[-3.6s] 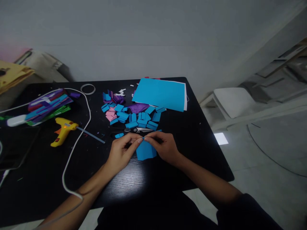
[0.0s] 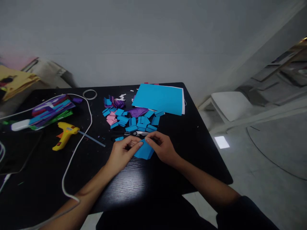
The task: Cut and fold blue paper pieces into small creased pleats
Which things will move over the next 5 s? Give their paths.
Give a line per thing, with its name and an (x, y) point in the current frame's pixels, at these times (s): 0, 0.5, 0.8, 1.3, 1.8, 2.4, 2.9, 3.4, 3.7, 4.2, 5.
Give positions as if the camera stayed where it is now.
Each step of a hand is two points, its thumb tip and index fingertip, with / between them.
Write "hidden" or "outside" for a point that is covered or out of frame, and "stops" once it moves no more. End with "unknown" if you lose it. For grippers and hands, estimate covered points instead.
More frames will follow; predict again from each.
small creased blue paper piece: (144, 150) (139, 152) (140, 152) (142, 137) (141, 138) (141, 140) (141, 140) (140, 141) (140, 141) (140, 141) (140, 145)
left hand: (142, 143)/(142, 143) (141, 142)/(140, 143) (141, 144)/(140, 147) (133, 134)/(132, 141) (137, 137)/(134, 131) (136, 137)/(134, 133) (136, 138)/(137, 131) (136, 139)/(139, 137) (134, 139)/(140, 139) (136, 142)/(132, 135) (140, 140)/(137, 139)
right hand: (146, 139)/(146, 140) (144, 142)/(144, 144) (145, 142)/(145, 144) (152, 131)/(152, 133) (149, 135)/(149, 131) (148, 136)/(149, 134) (149, 136)/(150, 133) (148, 138)/(149, 137) (148, 136)/(149, 134) (146, 139)/(147, 139) (145, 140)/(145, 142)

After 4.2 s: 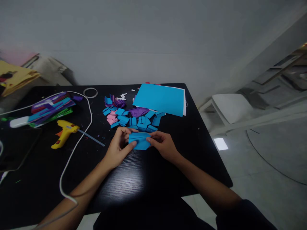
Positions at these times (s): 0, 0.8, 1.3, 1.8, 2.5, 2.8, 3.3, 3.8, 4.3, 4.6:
small creased blue paper piece: (140, 141) (140, 145) (140, 146) (142, 143) (139, 150) (143, 142) (142, 136) (142, 133) stops
left hand: (136, 142)/(132, 135) (140, 141)/(138, 139) (140, 140)/(138, 145) (139, 138)/(132, 147) (142, 142)/(140, 145) (138, 138)/(135, 143) (135, 137)/(136, 134) (138, 143)/(136, 136) (137, 140)/(136, 140) (137, 139)/(133, 141)
right hand: (146, 140)/(147, 139) (145, 140)/(145, 143) (145, 140)/(146, 144) (146, 139)/(147, 141) (142, 144)/(144, 147) (148, 136)/(149, 140) (149, 137)/(147, 133) (146, 145)/(146, 134) (146, 142)/(146, 138) (147, 139)/(148, 138)

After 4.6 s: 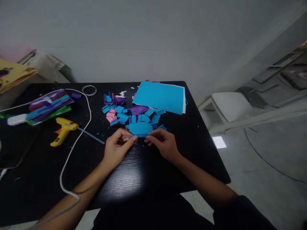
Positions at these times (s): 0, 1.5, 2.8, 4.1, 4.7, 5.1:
small creased blue paper piece: (141, 130) (141, 144) stops
left hand: (137, 137)/(133, 139) (144, 146)/(143, 137) (138, 136)/(138, 137) (141, 140)/(141, 141) (140, 137)/(140, 138) (139, 137)/(138, 140)
right hand: (147, 137)/(148, 136) (145, 141)/(147, 130) (145, 138)/(143, 138) (144, 140)/(143, 142) (145, 138)/(145, 139) (145, 138)/(144, 139)

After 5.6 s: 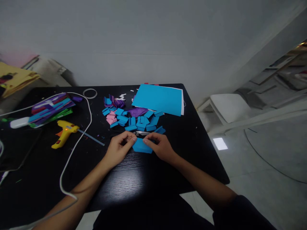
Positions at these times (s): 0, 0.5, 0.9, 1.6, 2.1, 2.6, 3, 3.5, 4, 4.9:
small creased blue paper piece: (141, 146) (139, 144) (138, 150) (135, 140) (136, 141) (139, 136) stops
left hand: (137, 138)/(136, 141) (131, 134)/(131, 138) (138, 138)/(137, 139) (137, 138)/(133, 130) (137, 139)/(133, 130) (137, 139)/(133, 132) (138, 140)/(134, 132) (137, 138)/(137, 136) (136, 138)/(138, 137) (138, 141)/(139, 139)
right hand: (144, 140)/(143, 142) (145, 137)/(146, 144) (140, 146)/(140, 143) (144, 140)/(147, 137) (144, 140)/(145, 136) (147, 136)/(149, 132) (146, 136)/(151, 134) (145, 139)/(147, 136) (147, 137)/(144, 137) (144, 141)/(145, 135)

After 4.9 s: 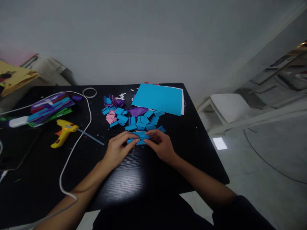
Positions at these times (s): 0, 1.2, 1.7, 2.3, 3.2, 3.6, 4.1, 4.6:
left hand: (138, 140)/(139, 139) (138, 139)/(136, 135) (138, 138)/(134, 146) (137, 136)/(133, 145) (140, 141)/(136, 140) (137, 137)/(135, 138) (135, 137)/(133, 135) (137, 140)/(132, 125)

